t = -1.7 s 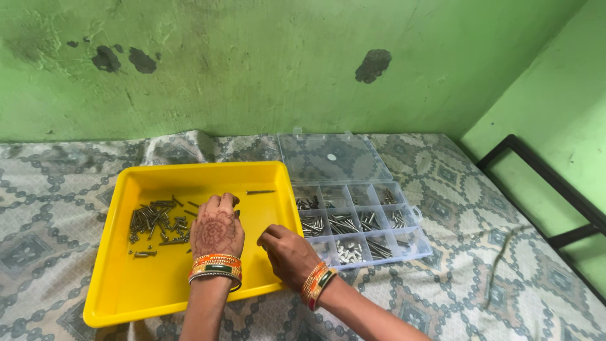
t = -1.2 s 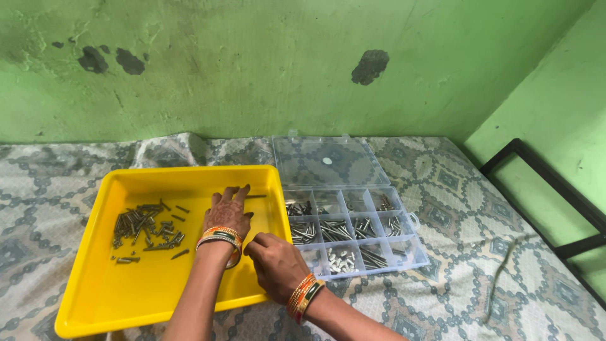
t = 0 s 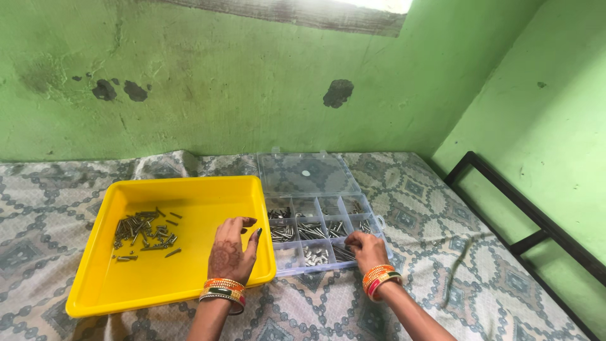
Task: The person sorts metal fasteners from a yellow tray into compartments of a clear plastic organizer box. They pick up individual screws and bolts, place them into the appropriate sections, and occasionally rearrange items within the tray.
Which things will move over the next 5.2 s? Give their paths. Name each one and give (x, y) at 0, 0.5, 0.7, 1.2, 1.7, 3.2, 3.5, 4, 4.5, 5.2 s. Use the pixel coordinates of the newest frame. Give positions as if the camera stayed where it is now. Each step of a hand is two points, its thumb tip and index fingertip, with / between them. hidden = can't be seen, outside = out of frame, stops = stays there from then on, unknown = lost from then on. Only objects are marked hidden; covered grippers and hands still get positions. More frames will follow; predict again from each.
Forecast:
medium dark steel screw: (173, 253) (173, 253) (173, 253) (173, 253) (173, 253) (232, 242) (231, 241) (233, 242) (234, 239) (259, 220)
left hand: (255, 234)/(251, 223) (248, 229)/(245, 217) (247, 229)/(244, 217) (228, 231)/(233, 219) (165, 266)/(166, 252) (226, 242)/(228, 237) (227, 242)/(229, 238) (226, 245)/(231, 239) (226, 243)/(230, 239) (222, 244)/(226, 236)
right hand: (352, 245)/(346, 240) (301, 232)/(299, 230) (293, 232)/(289, 230) (237, 242)/(235, 233) (233, 254)/(230, 251) (237, 243)/(235, 234) (246, 239)/(235, 232) (247, 238)/(243, 236) (243, 234)/(246, 235) (269, 225)/(265, 218)

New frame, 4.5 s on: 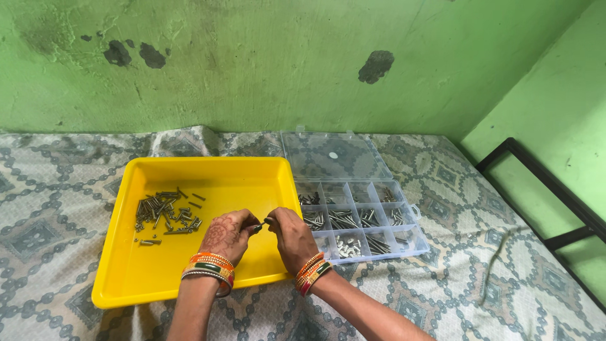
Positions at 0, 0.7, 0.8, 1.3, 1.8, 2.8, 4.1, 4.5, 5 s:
medium dark steel screw: (260, 224) (289, 205) (306, 202) hidden hidden hidden hidden hidden hidden
short silver screw: hidden hidden hidden hidden hidden (241, 212) (297, 213) stops
left hand: (250, 228)/(254, 223) (246, 228)/(250, 220) (245, 229)/(249, 220) (225, 223)/(228, 215) (185, 230)/(188, 218) (242, 216)/(233, 211) (287, 220)/(289, 209) stops
right hand: (271, 219)/(274, 219) (299, 210)/(294, 201) (316, 207)/(313, 201) (256, 240)/(250, 230) (260, 244)/(256, 240) (266, 236)/(265, 233) stops

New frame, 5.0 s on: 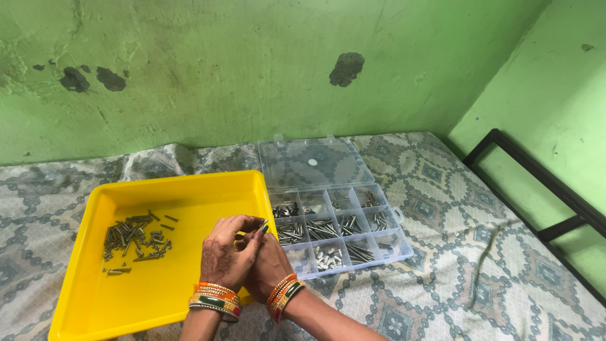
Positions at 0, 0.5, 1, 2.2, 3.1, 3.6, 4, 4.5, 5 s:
left hand: (259, 233)/(258, 225) (328, 226)/(324, 219) (362, 207)/(351, 200) (137, 258)/(138, 254) (271, 212)/(277, 206) (270, 212)/(277, 209) (241, 210)/(244, 199) (120, 255)/(128, 237) (125, 256)/(129, 243)
right hand: (234, 257)/(235, 251) (242, 263)/(241, 255) (242, 263)/(241, 258) (237, 258)/(237, 256) (234, 266)/(236, 246) (241, 271)/(240, 251) (242, 265)/(232, 251) (236, 255)/(234, 254) (235, 258)/(235, 256)

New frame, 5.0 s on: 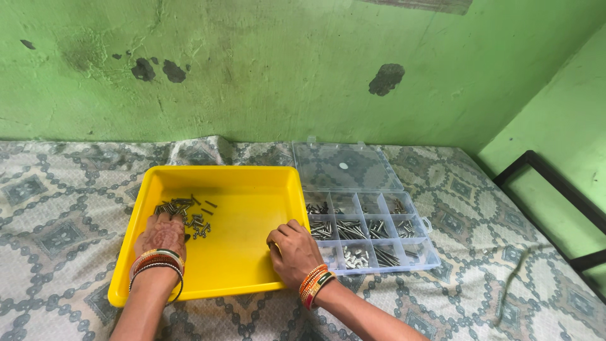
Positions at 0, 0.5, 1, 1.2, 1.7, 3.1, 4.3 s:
left hand: (174, 233)/(178, 222) (323, 197)/(317, 192) (397, 210)/(386, 206) (344, 193)/(336, 189) (208, 220)/(202, 208) (198, 222)/(200, 209) (313, 225)/(317, 220)
right hand: (274, 246)/(274, 244) (274, 243)/(273, 236) (283, 249)/(282, 246) (278, 248)/(278, 242) (274, 246)/(273, 244) (273, 246)/(273, 244) (388, 229)/(386, 223)

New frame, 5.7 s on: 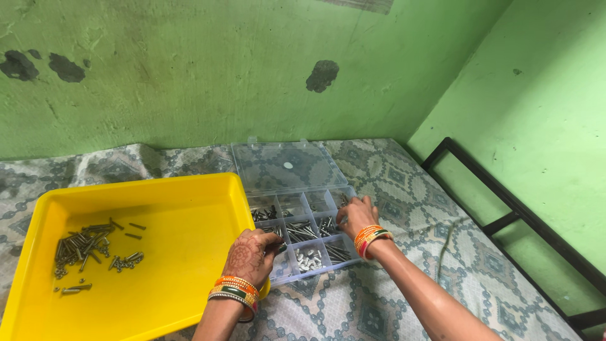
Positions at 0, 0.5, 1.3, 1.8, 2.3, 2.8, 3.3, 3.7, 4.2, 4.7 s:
small bunch of short bolts: (279, 243) (280, 244) (283, 231) (320, 212) hidden hidden hidden hidden hidden hidden
short silver bolt: hidden hidden hidden hidden hidden hidden hidden hidden (174, 253) (219, 244)
left hand: (275, 248)/(280, 243) (276, 249)/(281, 244) (273, 234)/(275, 225) (275, 230)/(273, 226) (258, 223)/(256, 217) (169, 251)/(162, 239) (103, 279)/(98, 260) (103, 265)/(98, 261) (164, 259)/(171, 248) (212, 246)/(216, 240)
right hand: (342, 230)/(338, 224) (337, 231)/(332, 226) (290, 231)/(274, 218) (326, 217)/(320, 209) (332, 210)/(322, 202) (218, 271)/(207, 245) (218, 270)/(215, 263) (220, 269)/(217, 265) (215, 260)/(209, 238) (230, 245)/(229, 235)

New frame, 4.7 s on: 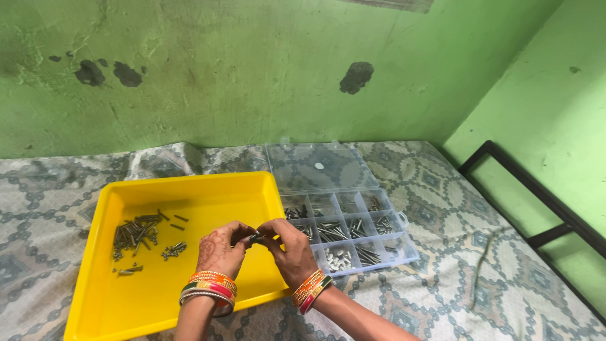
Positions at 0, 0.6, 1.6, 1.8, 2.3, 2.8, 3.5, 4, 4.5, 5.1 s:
short silver bolt: (254, 238) (380, 219) hidden hidden hidden hidden hidden hidden hidden hidden
small bunch of short bolts: hidden hidden hidden hidden hidden (217, 238) (321, 225) hidden hidden hidden
left hand: (247, 239)/(250, 234) (295, 238)/(296, 225) (169, 256)/(166, 244) (168, 246)/(169, 239) (174, 252)/(169, 238) (221, 245)/(214, 235) (302, 247)/(298, 223) (263, 233)/(268, 215) (205, 255)/(198, 241) (211, 252)/(216, 243)
right hand: (263, 239)/(263, 230) (383, 220)/(382, 212) (252, 266)/(247, 261) (252, 263)/(248, 260) (252, 264)/(248, 260) (256, 252)/(250, 236) (330, 231)/(324, 223) (339, 222)/(333, 213) (258, 260)/(255, 257) (261, 259)/(259, 257)

